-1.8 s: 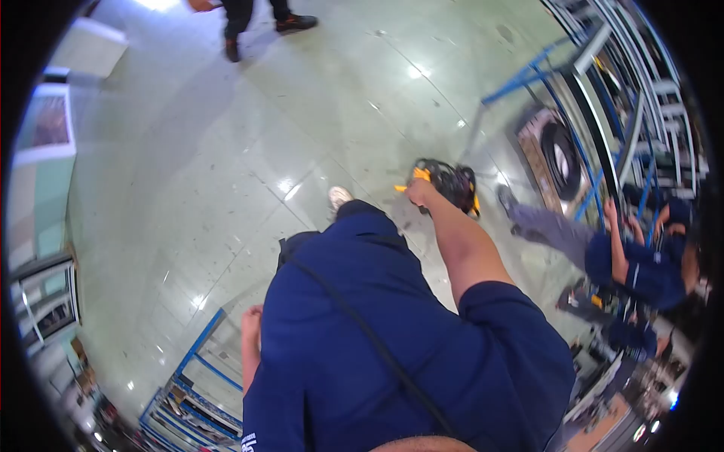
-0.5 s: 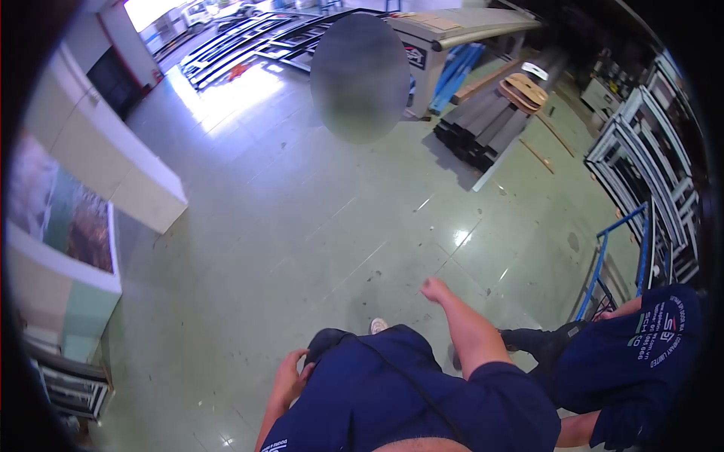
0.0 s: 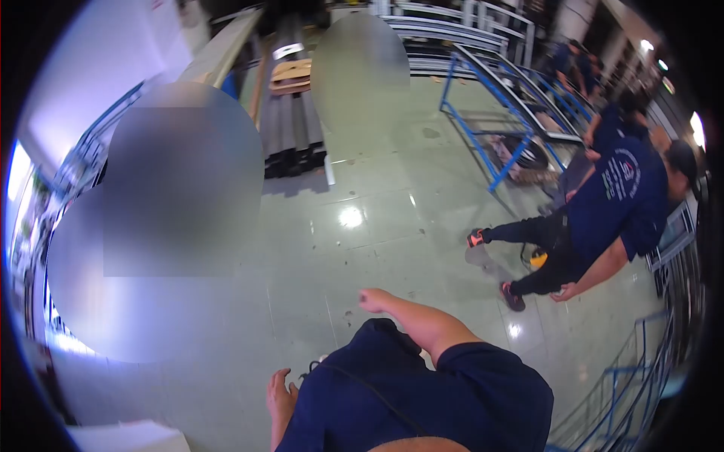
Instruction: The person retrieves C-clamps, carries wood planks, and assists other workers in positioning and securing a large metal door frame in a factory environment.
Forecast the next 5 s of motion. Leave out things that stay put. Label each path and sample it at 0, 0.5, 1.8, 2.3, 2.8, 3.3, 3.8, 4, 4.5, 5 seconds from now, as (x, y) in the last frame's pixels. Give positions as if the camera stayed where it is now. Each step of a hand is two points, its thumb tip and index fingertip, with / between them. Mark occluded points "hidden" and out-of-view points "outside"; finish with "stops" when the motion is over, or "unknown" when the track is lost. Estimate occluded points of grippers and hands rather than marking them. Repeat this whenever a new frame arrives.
left hand: (293, 384)/(288, 370) (295, 322)/(295, 313) (528, 358)/(528, 359) (513, 386)/(505, 388) (517, 375)/(508, 379) (533, 376)/(531, 375) (536, 399)/(534, 400) (529, 402)/(527, 405) (530, 334)/(527, 332) (517, 334)/(516, 336)
right hand: (364, 304)/(364, 300) (440, 367)/(438, 372) (400, 428)/(392, 427) (397, 367)/(394, 364) (454, 428)/(448, 429) (439, 417)/(434, 415) (411, 380)/(407, 377) (407, 383)/(405, 376) (411, 411)/(408, 412) (429, 421)/(431, 423)

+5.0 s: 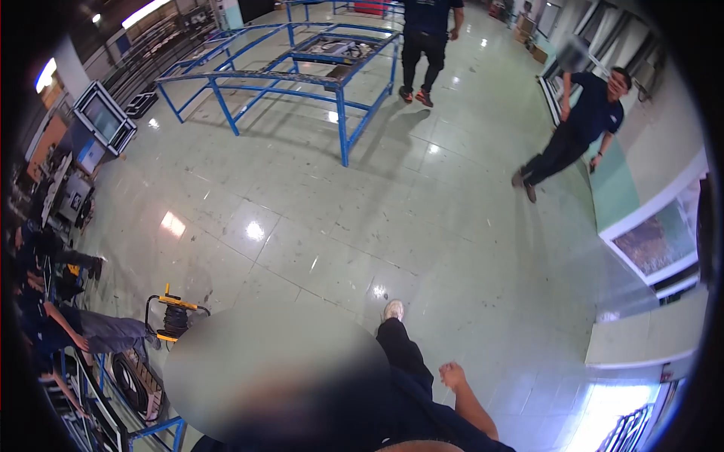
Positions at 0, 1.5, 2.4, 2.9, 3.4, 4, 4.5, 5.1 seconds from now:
left hand: (303, 381)/(302, 373) (244, 140)/(242, 145) (185, 186)/(185, 194) (242, 188)/(253, 189) (279, 185)/(287, 186) (340, 267)/(345, 261) (369, 298)/(369, 296) outside
right hand: (442, 375)/(442, 369) (342, 131)/(343, 132) (214, 112)/(215, 112) (188, 145)/(189, 145) (184, 193)/(185, 195) (180, 301)/(181, 301) outside outside

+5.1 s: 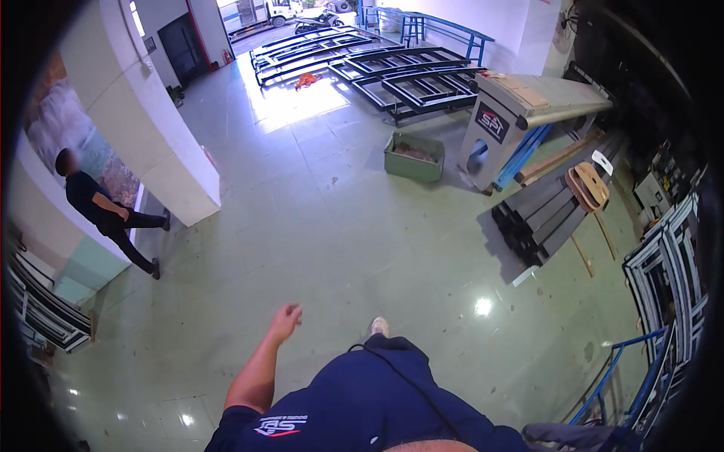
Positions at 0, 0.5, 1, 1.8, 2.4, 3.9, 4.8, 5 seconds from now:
left hand: (300, 308)/(298, 304) (280, 312)/(279, 317) (293, 105)/(290, 108) (338, 94)/(337, 97) (381, 72)/(381, 75) (485, 90)/(485, 91) (501, 48)/(501, 42) (503, 48)/(502, 45)
right hand: (452, 417)/(455, 415) (400, 148)/(403, 149) (416, 234)/(414, 235) (415, 111)/(417, 116) (399, 109)/(398, 111) (497, 59)/(499, 61) (509, 64)/(510, 65) (514, 61)/(515, 63)

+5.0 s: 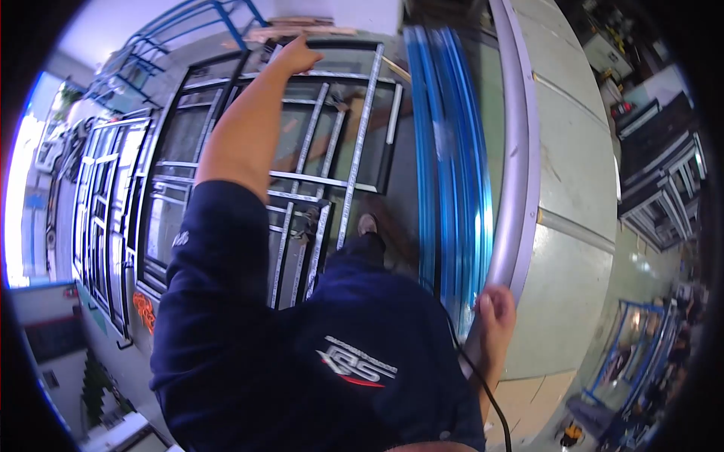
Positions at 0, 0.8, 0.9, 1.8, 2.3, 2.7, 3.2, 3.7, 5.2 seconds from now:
bundle of light wooden planks: (303, 26) (303, 26) (303, 26) (303, 26) (303, 26) (303, 26) (303, 26) (303, 26) (280, 35)
left hand: (320, 55)/(306, 34) (296, 190)/(292, 193) (310, 157)/(305, 160) (352, 65)/(343, 71) (380, 56)/(373, 57) (378, 64)/(383, 71) (395, 24)/(395, 32) outside (307, 13)/(305, 17)
right hand: (484, 298)/(488, 288) (513, 72)/(516, 68) (521, 40)/(523, 39) (516, 30)/(526, 33) (521, 29)/(528, 30) outside outside outside (292, 38)/(293, 29)

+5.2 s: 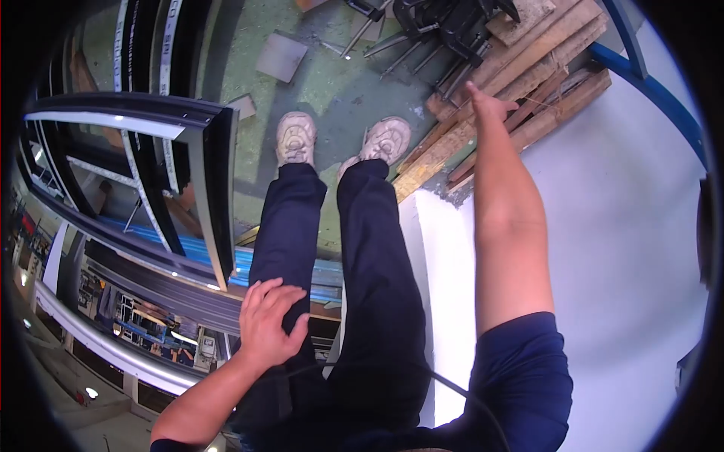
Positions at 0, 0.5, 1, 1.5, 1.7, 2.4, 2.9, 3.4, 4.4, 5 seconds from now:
bundle of light wooden planks: (520, 62) (520, 52) (520, 81) (510, 233) (461, 235) (383, 154) (134, 434) (151, 442) (163, 422) (203, 451)
single flat wooden plank: (549, 119) (549, 119) (549, 119) (549, 119) (549, 119) (546, 132) (481, 270) hidden (162, 425) (204, 451)
left hand: (303, 315)/(303, 294) (295, 308)/(294, 288) (296, 309)/(295, 292) (449, 228)/(422, 219) (441, 227)/(430, 224) (341, 200)/(323, 137) (150, 407)/(119, 369) (178, 443)/(164, 419) (163, 436)/(162, 418) (208, 446)/(210, 434)
right hand: (467, 85)/(514, 109) (469, 82)/(505, 101) (493, 107)/(520, 115) (475, 277)/(480, 251) (410, 275)/(418, 245) (507, 151)/(514, 159) (524, 285)/(501, 281) outside outside/(168, 450) outside

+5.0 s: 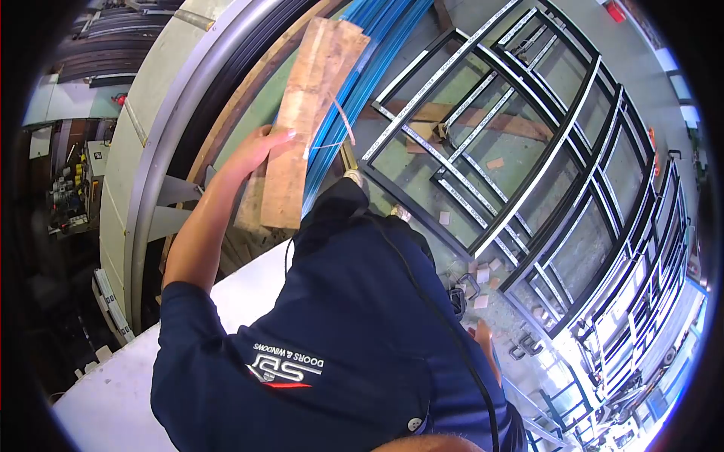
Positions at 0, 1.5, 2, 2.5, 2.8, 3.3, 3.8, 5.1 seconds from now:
bundle of light wooden planks: (296, 124) outside outside outside outside outside outside hidden
single flat wooden plank: (296, 130) outside outside outside outside outside outside hidden
left hand: (292, 133)/(295, 136) outside outside outside outside outside outside unknown
right hand: (483, 315)/(476, 320) (378, 229)/(381, 236) (357, 289)/(357, 291) (426, 271)/(427, 274) (418, 272)/(420, 275) (430, 290)/(428, 291) (453, 147)/(458, 157) (524, 37)/(524, 45)

